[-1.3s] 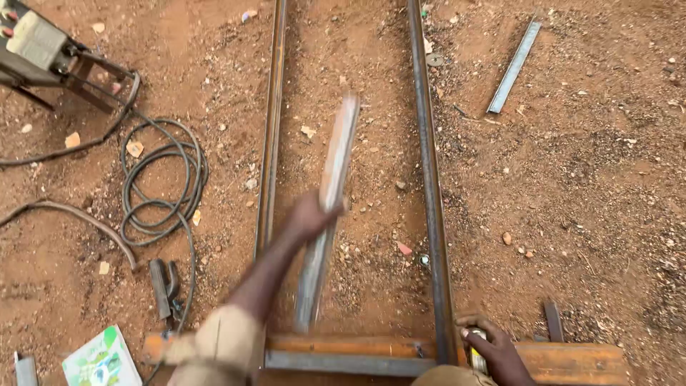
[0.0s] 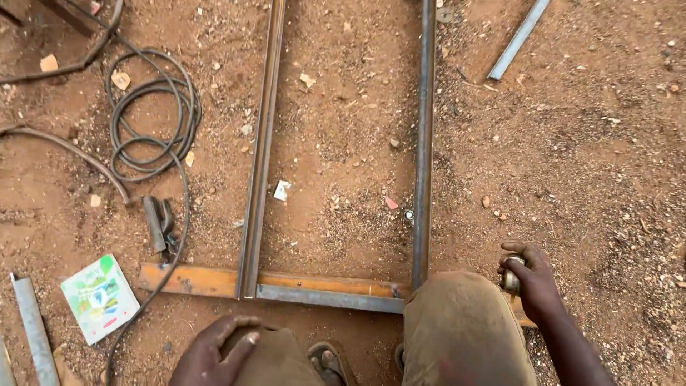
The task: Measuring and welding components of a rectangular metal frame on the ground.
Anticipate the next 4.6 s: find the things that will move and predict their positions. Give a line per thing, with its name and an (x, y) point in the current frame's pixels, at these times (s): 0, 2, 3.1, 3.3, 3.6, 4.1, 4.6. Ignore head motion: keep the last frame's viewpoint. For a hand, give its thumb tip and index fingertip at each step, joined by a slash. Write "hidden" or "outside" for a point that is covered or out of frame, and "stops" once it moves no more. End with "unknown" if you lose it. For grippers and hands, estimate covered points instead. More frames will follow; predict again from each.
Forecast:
grey steel angle iron piece: (521, 35) (521, 35) (521, 35) (521, 35) (521, 35) (535, 21) (533, 19)
yellow tape measure: (512, 274) (305, 174) outside outside outside (420, 13) (472, 61)
left hand: (251, 334)/(253, 319) (321, 167)/(322, 164) outside outside outside (438, 15)/(428, 35) (506, 47)/(488, 83)
right hand: (503, 261)/(503, 250) outside outside outside (493, 55)/(503, 73) (496, 60)/(480, 75) (482, 69)/(486, 79)

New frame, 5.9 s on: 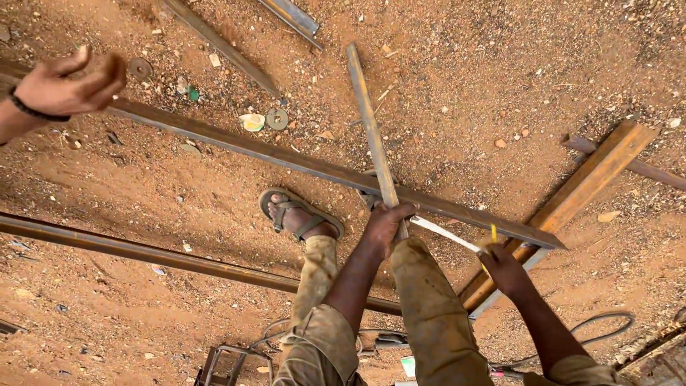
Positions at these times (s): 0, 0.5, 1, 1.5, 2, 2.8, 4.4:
grey steel angle iron piece: (376, 139) (370, 140) (340, 135) (328, 136) (331, 136) (307, 125) (283, 59)
yellow tape measure: (489, 261) (435, 230) (363, 193) (335, 191) (344, 206) (380, 309) (401, 257)
left hand: (415, 208)/(407, 207) (380, 173)/(385, 178) (347, 187)/(359, 189) (335, 188)/(347, 185) (339, 194)/(352, 196) (303, 154)/(333, 162) (313, 103)/(305, 102)
right hand: (477, 256)/(481, 255) (434, 210)/(433, 216) (366, 169)/(366, 179) (341, 162)/(340, 173) (349, 178)/(351, 189) (377, 278)/(372, 280) (421, 231)/(402, 236)

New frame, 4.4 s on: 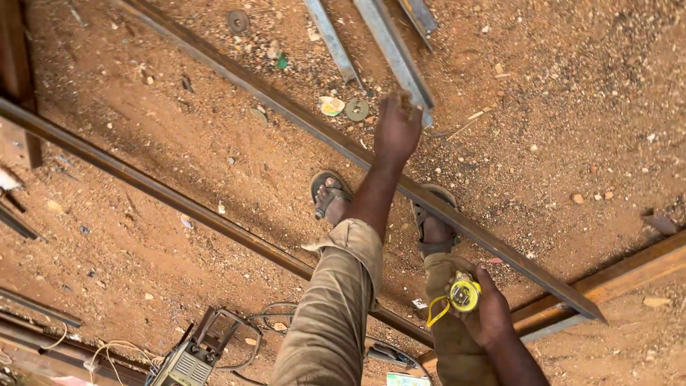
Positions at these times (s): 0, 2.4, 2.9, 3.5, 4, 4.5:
rusty steel angle iron piece: (418, 19) outside outside (525, 371) (525, 367) outside
grey steel angle iron piece: (392, 51) outside stops
yellow tape measure: (463, 294) outside outside (390, 358) outside hidden
left hand: (416, 108)/(406, 105) outside outside/(588, 384) (527, 355)/(521, 363) (518, 339)/(519, 347) (570, 356)/(579, 360)
right hand: (484, 270)/(459, 268) outside outside (387, 340)/(387, 350) (460, 376)/(465, 384) (526, 355)/(532, 355)

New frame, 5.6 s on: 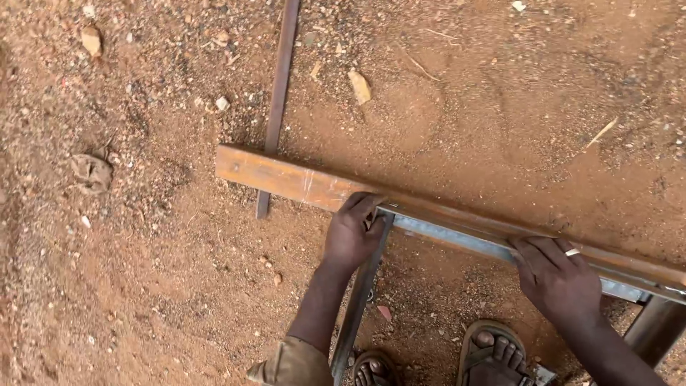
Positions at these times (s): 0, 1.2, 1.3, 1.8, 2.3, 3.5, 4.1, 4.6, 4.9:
rusty steel angle iron piece: (531, 252) (534, 228) (539, 229) (536, 243) (527, 251) (520, 247) (522, 249) (517, 244) (559, 251)
left hand: (383, 219)/(382, 194) (385, 236)/(369, 225) (383, 235)/(364, 222) (380, 237)/(362, 226) (379, 212)/(379, 200) (373, 217)/(377, 200) (372, 206)/(375, 195) (367, 204)/(370, 191) (376, 212)/(390, 169)
right hand: (520, 258)/(517, 238) (519, 242)/(520, 239) (523, 244)/(522, 239) (511, 247)/(510, 241) (516, 255)/(512, 237) (506, 259)/(506, 236) (503, 254)/(510, 235) outside outside

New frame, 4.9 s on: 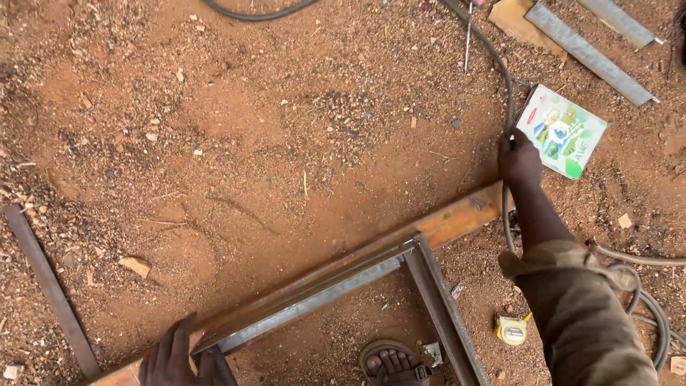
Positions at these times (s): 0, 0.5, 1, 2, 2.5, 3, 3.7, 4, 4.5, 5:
rusty steel angle iron piece: (308, 295) (308, 295) (308, 295) (308, 295) (308, 295) (308, 295) (319, 304) (321, 301) stops
red-tipped welding electrode holder with cable: hidden (446, 14) outside (515, 81) (678, 374) (408, 316) (353, 320) (350, 326) (318, 315) (325, 310)
left hand: (206, 353)/(189, 314) (258, 230)/(221, 194) (302, 206)/(238, 178) (293, 220)/(237, 188) (197, 301)/(187, 279) (180, 375)/(176, 349) (212, 361)/(207, 348) (215, 357)/(206, 346) (240, 350)/(207, 356) (236, 350)/(213, 368)
right hand: (499, 142)/(504, 135) (518, 222)/(519, 225) outside (537, 120)/(496, 86) outside/(655, 383) (417, 374)/(404, 323) (357, 370)/(349, 318) (355, 374)/(346, 322) (321, 363)/(308, 316) (327, 349)/(313, 304)

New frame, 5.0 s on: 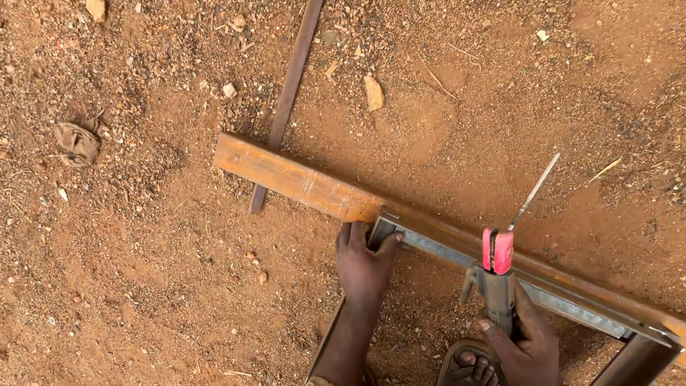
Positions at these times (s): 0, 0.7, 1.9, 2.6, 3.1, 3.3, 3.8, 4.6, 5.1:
red-tipped welding electrode holder with cable: (497, 284) (506, 284) (506, 297) (482, 344) (466, 341) (468, 336) stops
left hand: (402, 238)/(372, 231) (401, 238)/(402, 219) (402, 238)/(386, 205) (375, 268)/(357, 258) (377, 264)/(358, 259) (376, 264)/(359, 256) (375, 266)/(357, 257) (380, 268)/(359, 257) (380, 269)/(359, 257)
right hand: (484, 321)/(505, 274) (497, 327)/(518, 280) (492, 336)/(518, 286) outside/(506, 336) (499, 382)/(480, 330) (501, 376)/(484, 327) (500, 373)/(486, 327) (494, 371)/(484, 326) (493, 370)/(482, 324)

